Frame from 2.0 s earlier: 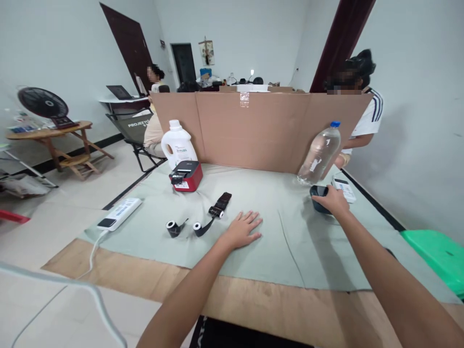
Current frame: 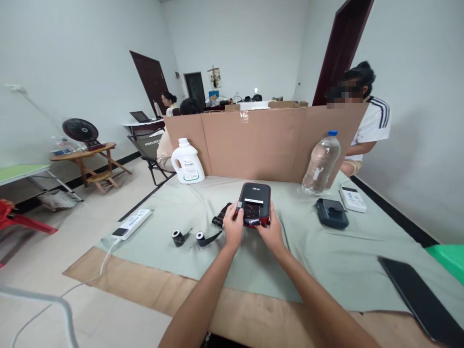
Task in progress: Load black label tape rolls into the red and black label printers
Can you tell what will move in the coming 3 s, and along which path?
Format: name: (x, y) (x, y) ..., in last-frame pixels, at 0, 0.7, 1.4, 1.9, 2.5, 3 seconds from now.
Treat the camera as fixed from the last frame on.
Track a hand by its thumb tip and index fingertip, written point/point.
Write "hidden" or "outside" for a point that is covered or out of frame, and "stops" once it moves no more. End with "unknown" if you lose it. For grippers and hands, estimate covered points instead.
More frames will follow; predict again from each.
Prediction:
red and black label printer: (254, 204) (254, 210) (254, 211) (254, 211) (253, 211) (254, 216)
left hand: (240, 208)/(241, 202) (242, 213)/(241, 208) (239, 215)/(240, 211) (240, 214)/(241, 209) (238, 214)/(242, 211) (238, 214)/(242, 213)
right hand: (253, 220)/(267, 199) (255, 226)/(268, 207) stops

